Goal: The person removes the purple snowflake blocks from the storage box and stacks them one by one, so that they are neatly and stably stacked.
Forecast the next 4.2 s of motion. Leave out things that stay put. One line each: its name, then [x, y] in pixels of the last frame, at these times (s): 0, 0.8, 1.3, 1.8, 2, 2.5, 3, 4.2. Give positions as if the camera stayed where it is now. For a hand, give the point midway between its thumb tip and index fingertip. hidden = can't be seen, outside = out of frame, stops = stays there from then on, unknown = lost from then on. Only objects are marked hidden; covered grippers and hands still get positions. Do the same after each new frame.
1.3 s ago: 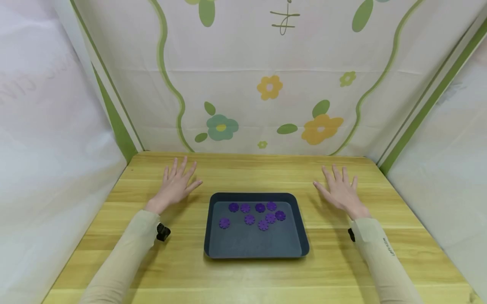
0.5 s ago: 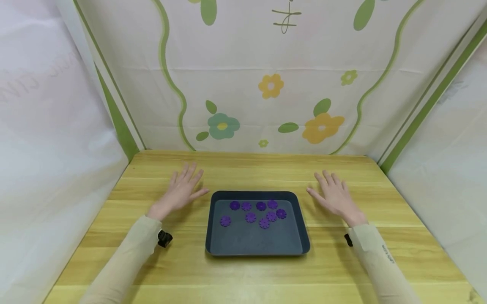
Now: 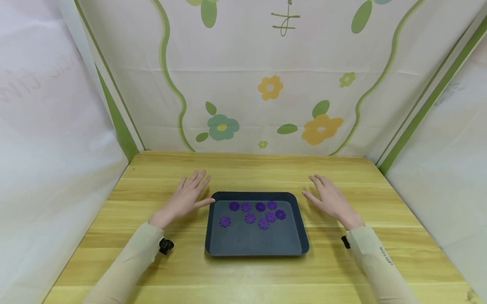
left hand: [210, 189] [215, 199] [217, 201] unknown
right hand: [308, 185] [299, 189] [290, 194] [282, 200] [281, 203] [278, 210] [279, 213] [279, 215]

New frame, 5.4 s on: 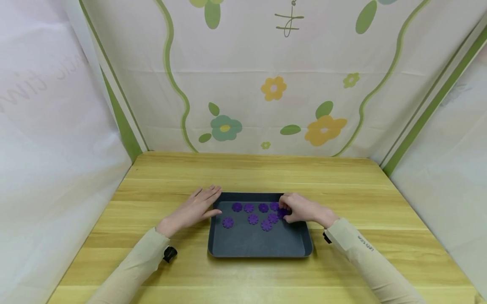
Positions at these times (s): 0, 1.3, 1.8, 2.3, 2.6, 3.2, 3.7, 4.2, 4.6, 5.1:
dark purple snowflake block: [282, 214] [310, 202] [319, 205] stops
right hand: [284, 215] [312, 205] [322, 208] [322, 210] [322, 210] [323, 210] [318, 206] [307, 205] [294, 210] [284, 213]

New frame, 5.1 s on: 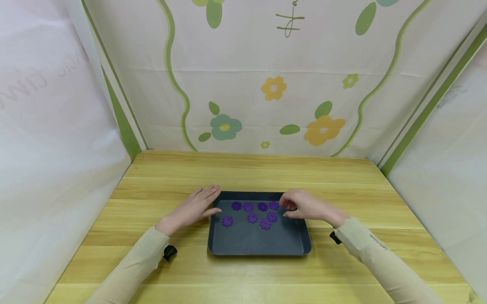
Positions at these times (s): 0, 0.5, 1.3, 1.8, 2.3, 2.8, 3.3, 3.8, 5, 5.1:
purple snowflake block: [272, 217] [272, 217] [272, 216] [269, 217] [269, 218] [269, 218] [270, 218] [273, 217] [294, 202] [296, 200]
right hand: [283, 212] [277, 217] [274, 219] [274, 219] [273, 220] [272, 220] [272, 221] [276, 219] [296, 205] [299, 205]

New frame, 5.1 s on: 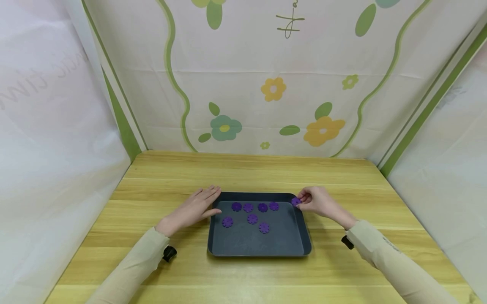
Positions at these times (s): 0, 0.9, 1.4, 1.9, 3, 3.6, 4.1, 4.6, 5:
purple snowflake block: [296, 201] [310, 201] [317, 202] [319, 205] stops
right hand: [299, 206] [314, 205] [320, 206] [324, 209] [323, 211] [323, 209] [320, 204] [312, 202] [302, 199]

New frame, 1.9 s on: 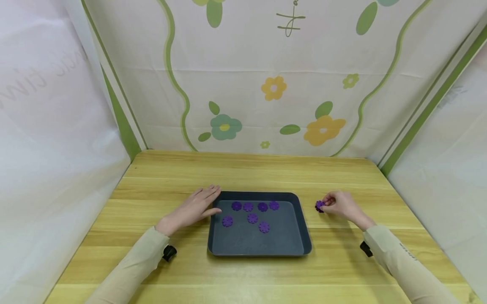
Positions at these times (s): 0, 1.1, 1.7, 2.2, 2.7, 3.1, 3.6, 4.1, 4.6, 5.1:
right hand: [324, 208] [323, 210] [324, 209] [320, 203] [313, 201] [303, 199] [291, 200] [281, 203] [277, 208] [276, 208]

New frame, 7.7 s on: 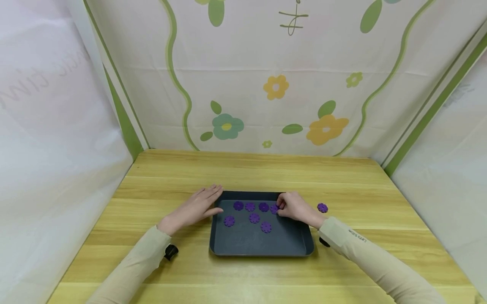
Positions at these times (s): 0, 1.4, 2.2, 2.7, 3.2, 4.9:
purple snowflake block: [275, 209] [271, 217] [273, 216] [283, 204] [293, 201] [320, 202]
right hand: [278, 211] [273, 220] [276, 219] [285, 208] [297, 204] [324, 206]

